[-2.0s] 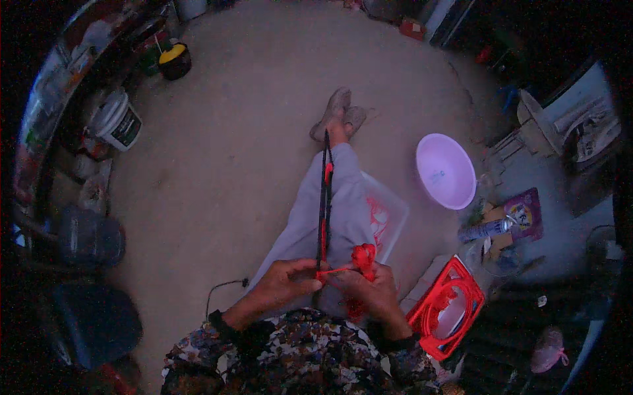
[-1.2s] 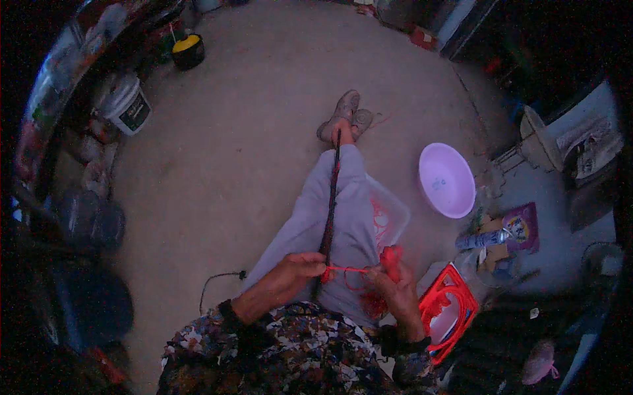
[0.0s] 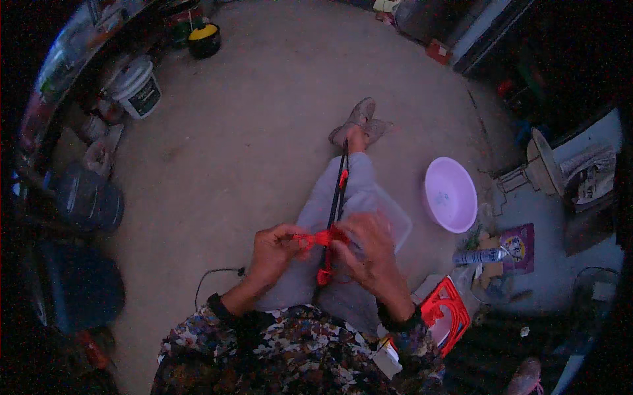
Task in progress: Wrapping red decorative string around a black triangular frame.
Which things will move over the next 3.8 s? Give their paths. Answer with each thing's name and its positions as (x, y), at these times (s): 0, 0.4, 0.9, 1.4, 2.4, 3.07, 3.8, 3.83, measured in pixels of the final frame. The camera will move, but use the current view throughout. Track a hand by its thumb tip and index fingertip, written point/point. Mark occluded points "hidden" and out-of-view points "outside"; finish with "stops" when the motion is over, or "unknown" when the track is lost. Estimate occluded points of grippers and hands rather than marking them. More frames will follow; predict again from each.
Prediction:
red string bundle: (322, 238) (339, 228) (327, 240) (419, 283) (391, 292) (403, 294) (380, 277) (380, 276)
black triangular frame: (335, 215) (343, 197) (348, 214) (364, 219) (379, 218) (377, 224) (369, 238) (369, 238)
left hand: (306, 244)/(307, 237) (313, 262)/(316, 259) (328, 265)/(330, 264) (343, 288)/(348, 278) (360, 292)/(360, 281) (361, 288)/(359, 276) (352, 282)/(354, 267) (353, 280)/(356, 266)
right hand: (339, 245)/(343, 233) (339, 268)/(337, 257) (344, 278)/(342, 263) (436, 283)/(432, 274) (377, 294)/(376, 296) (390, 300)/(388, 303) (366, 292)/(363, 280) (368, 290)/(365, 279)

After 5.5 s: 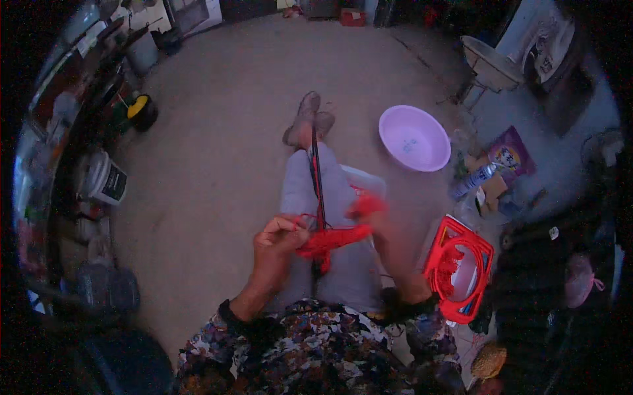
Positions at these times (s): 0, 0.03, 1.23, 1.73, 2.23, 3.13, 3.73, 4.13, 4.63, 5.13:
red string bundle: (346, 229) (351, 232) (364, 247) (387, 253) (377, 225) (302, 221) (422, 221) (453, 261) (365, 231) (344, 238)
black triangular frame: (320, 205) (320, 205) (316, 192) (317, 189) (316, 186) (316, 191) (313, 191) (315, 186) (312, 188) (308, 187)
left hand: (303, 231)/(298, 232) (303, 233)/(299, 234) (326, 258)/(326, 245) (332, 262)/(328, 249) (317, 250)/(318, 236) (309, 244)/(308, 244) (322, 253)/(328, 251) (325, 256)/(329, 247) (324, 259)/(325, 246) (321, 246)/(319, 233)
right hand: (357, 225)/(353, 215) (383, 218)/(375, 214) (353, 255)/(359, 263) (372, 265)/(378, 272) (368, 230)/(373, 217) (329, 256)/(324, 239) (440, 221)/(424, 216) (443, 261)/(443, 252) (348, 249)/(343, 252) (333, 259)/(332, 251)

